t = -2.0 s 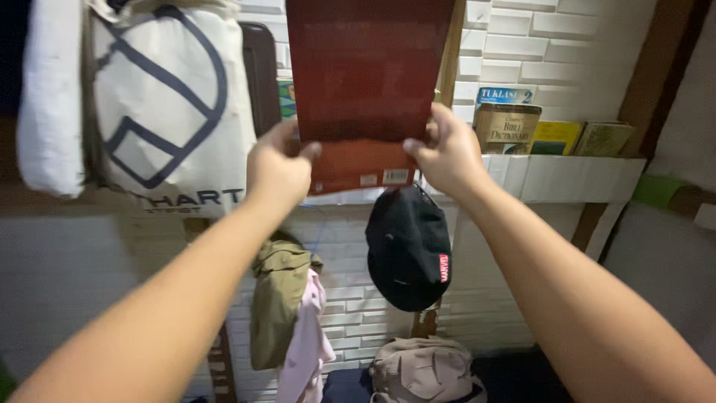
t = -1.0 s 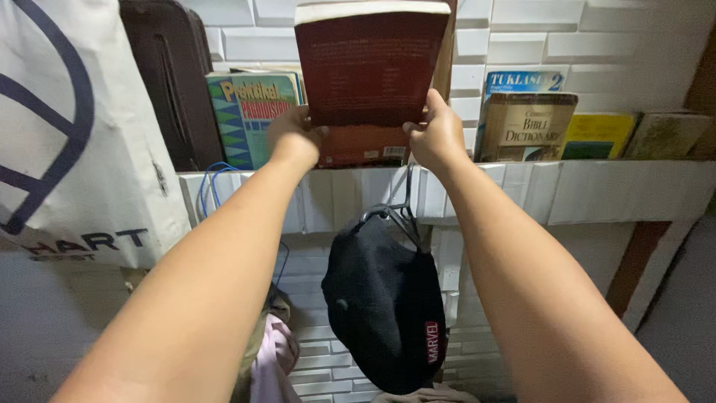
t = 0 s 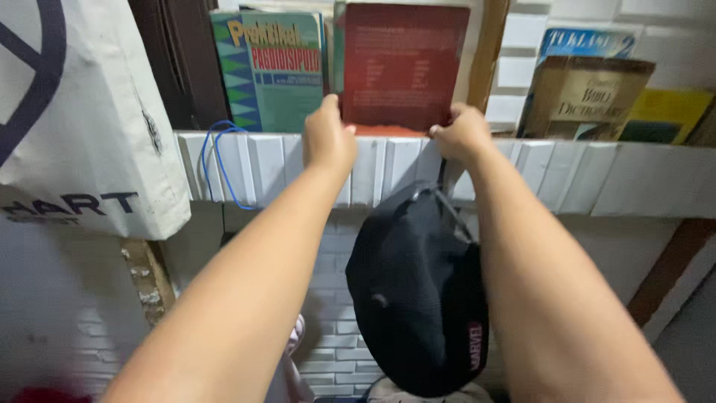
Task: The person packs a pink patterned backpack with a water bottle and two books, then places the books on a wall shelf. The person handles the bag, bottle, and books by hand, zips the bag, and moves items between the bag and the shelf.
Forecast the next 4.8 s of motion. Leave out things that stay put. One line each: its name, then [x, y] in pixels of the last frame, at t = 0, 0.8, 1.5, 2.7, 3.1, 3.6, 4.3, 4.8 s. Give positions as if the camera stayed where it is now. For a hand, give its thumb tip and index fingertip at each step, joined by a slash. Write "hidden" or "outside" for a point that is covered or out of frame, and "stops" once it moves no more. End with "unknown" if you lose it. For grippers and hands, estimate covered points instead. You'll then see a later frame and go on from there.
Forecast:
left hand: [350, 130]/[344, 117] [360, 177]/[349, 149] [306, 281]/[294, 237] outside outside outside outside outside
right hand: [433, 131]/[439, 119] [457, 165]/[469, 147] [356, 299]/[397, 209] outside outside outside outside outside

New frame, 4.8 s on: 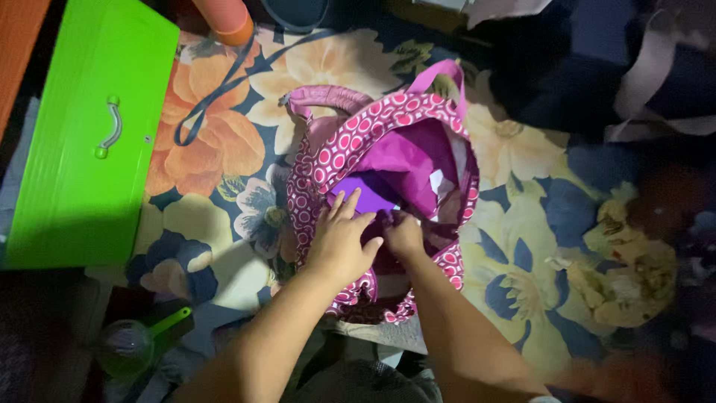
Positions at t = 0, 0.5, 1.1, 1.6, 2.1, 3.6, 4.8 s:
pale blue spiral notebook: hidden hidden [370, 206] [409, 226] [459, 235] outside hidden
left hand: [379, 243]/[372, 214] [377, 238]/[369, 213] [371, 246]/[371, 217] [381, 262]/[383, 224] [405, 257]/[419, 229] outside unknown
right hand: [386, 217]/[390, 217] [393, 206]/[400, 214] [372, 224]/[367, 231] [396, 231]/[400, 238] [456, 242]/[461, 254] outside unknown

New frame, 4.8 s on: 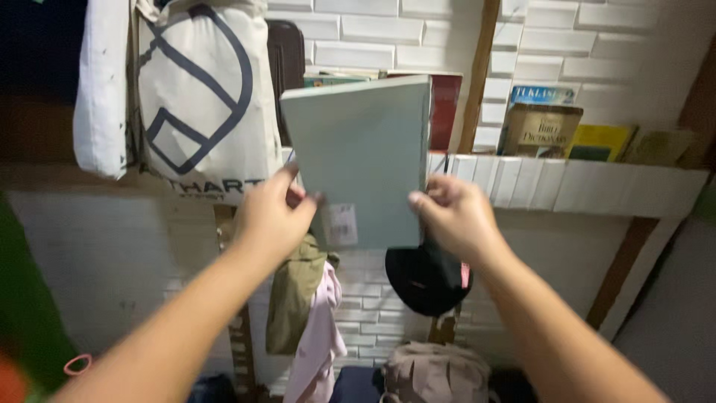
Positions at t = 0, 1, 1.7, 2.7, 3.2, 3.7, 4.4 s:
pale blue spiral notebook: [362, 162] [356, 84] [357, 86] [356, 90] [355, 93] [356, 96] [361, 99]
left hand: [315, 200]/[303, 167] [323, 88]/[323, 82] [323, 94]/[322, 92] [324, 103]/[325, 107] [324, 106]/[324, 108] [322, 107]/[321, 109] [355, 146]/[339, 119]
right hand: [413, 198]/[411, 191] [389, 106]/[389, 94] [387, 111]/[389, 106] [385, 113]/[390, 112] [385, 112]/[391, 107] [388, 117]/[390, 119] [385, 146]/[389, 117]

